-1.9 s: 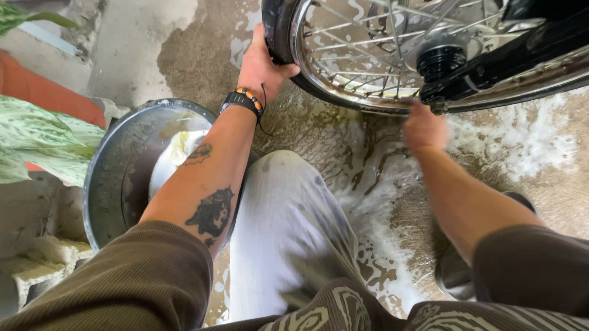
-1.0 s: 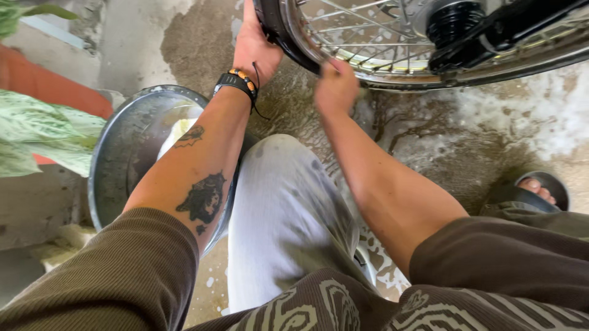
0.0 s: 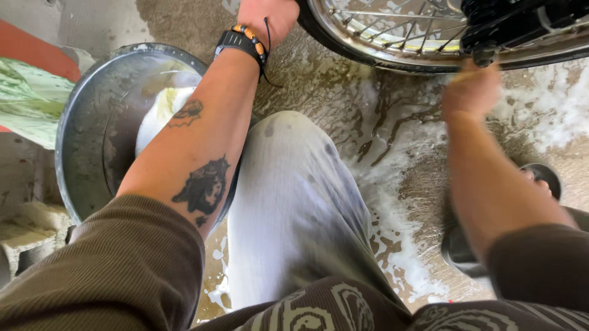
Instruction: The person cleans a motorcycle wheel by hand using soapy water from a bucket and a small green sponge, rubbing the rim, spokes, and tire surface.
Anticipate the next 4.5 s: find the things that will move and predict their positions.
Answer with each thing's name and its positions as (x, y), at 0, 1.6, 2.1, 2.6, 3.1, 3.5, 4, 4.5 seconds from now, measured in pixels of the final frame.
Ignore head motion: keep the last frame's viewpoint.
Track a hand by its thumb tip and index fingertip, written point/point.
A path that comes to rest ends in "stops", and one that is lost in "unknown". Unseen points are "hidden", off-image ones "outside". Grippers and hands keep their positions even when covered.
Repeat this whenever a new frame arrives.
small dark scouring pad: hidden (471, 56) (435, 62) hidden hidden hidden hidden hidden
spoked motorcycle wheel: (456, 14) hidden outside outside outside outside outside outside
right hand: (466, 61)/(466, 59) (463, 65)/(465, 68) (437, 54)/(440, 48) (416, 66)/(411, 59) outside outside outside outside

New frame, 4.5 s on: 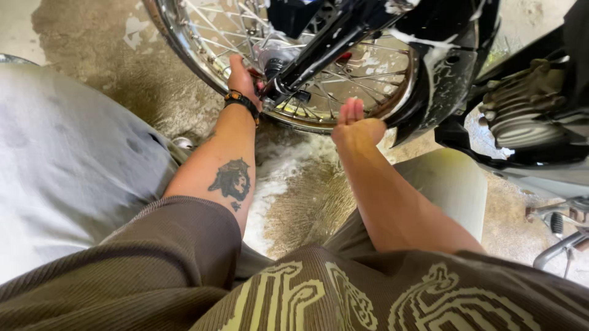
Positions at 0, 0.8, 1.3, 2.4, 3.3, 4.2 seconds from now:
dark plastic bucket: (14, 61) (14, 61) (14, 61) (14, 61) (14, 61) outside
spoked motorcycle wheel: (290, 53) (299, 62) (298, 53) (316, 45) (295, 58) (295, 58)
left hand: (239, 54)/(255, 71) (250, 55)/(251, 67) (254, 54)/(255, 61) (270, 66)/(266, 78) (183, 45)/(175, 52) outside
right hand: (383, 114)/(370, 104) (371, 131)/(353, 123) (372, 118)/(355, 117) (410, 103)/(394, 96) (146, 67)/(136, 59) (76, 64)/(82, 55)

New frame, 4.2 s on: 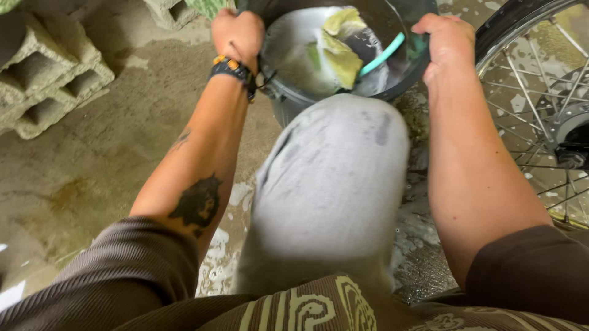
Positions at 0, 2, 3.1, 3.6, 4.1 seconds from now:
small dark scouring pad: hidden (461, 65) (458, 74) (464, 120) (483, 151)
dark plastic bucket: (339, 44) outside stops
spoked motorcycle wheel: (561, 124) hidden (521, 136) (524, 140) (519, 151)
right hand: (416, 26)/(427, 21) (446, 74)/(453, 72) (453, 81)/(462, 74) (464, 114)/(462, 112) (478, 143)/(478, 138)

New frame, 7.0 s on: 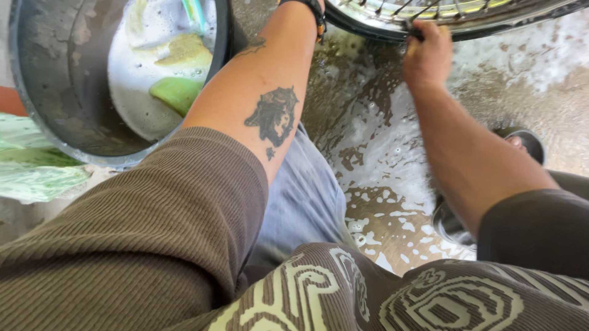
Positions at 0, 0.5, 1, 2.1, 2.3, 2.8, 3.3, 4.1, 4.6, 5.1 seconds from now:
small dark scouring pad: (415, 32) (396, 35) (509, 19) (498, 15) (412, 30) (383, 26) (405, 32) (382, 20) (385, 32) (397, 33)
right hand: (402, 37)/(408, 25) (400, 39)/(402, 35) (498, 23)/(507, 20) (481, 21)/(481, 30) (423, 29)/(422, 33) (385, 33)/(388, 32) (394, 31)/(395, 35) (388, 19)/(386, 20) (389, 44)/(385, 37) (406, 33)/(407, 35)

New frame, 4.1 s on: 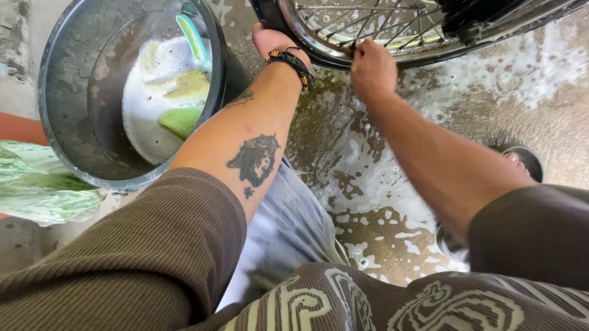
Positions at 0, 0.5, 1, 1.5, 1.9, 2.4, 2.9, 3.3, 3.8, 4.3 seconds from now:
small dark scouring pad: (357, 48) (360, 59) (373, 58) (402, 55) (434, 51) (346, 50) (334, 45) (338, 49) (381, 43) (383, 58)
left hand: (266, 23)/(282, 18) (267, 23)/(282, 17) (269, 18)/(283, 11) (266, 21)/(280, 9) (264, 21)/(279, 11) (264, 18)/(282, 6) (264, 18)/(281, 8) stops
right hand: (362, 46)/(361, 47) (365, 69)/(361, 63) (382, 58)/(384, 59) (403, 55)/(405, 57) (444, 48)/(460, 45) (351, 52)/(352, 52) (340, 47)/(340, 48) (343, 53)/(344, 52) (371, 48)/(375, 43) (373, 62)/(378, 56)

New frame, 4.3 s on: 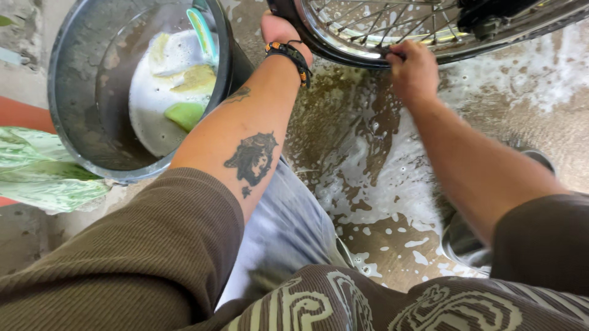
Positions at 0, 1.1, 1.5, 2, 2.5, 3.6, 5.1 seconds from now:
small dark scouring pad: (390, 52) (372, 48) (400, 53) (381, 57) (341, 47) (337, 47) hidden
spoked motorcycle wheel: (437, 14) (398, 5) (408, 4) (407, 10) (404, 10) (407, 7) (419, 17)
left hand: (268, 5)/outside (266, 20)/(283, 12) (265, 24)/(285, 9) (271, 19)/(284, 17) (272, 20)/(282, 17) (271, 20)/(284, 18) (278, 42)/(298, 32)
right hand: (379, 56)/(385, 50) (356, 42)/(359, 39) (386, 46)/(388, 53) (374, 51)/(376, 54) (340, 45)/(342, 49) (333, 37)/(332, 36) (308, 28)/(309, 33)

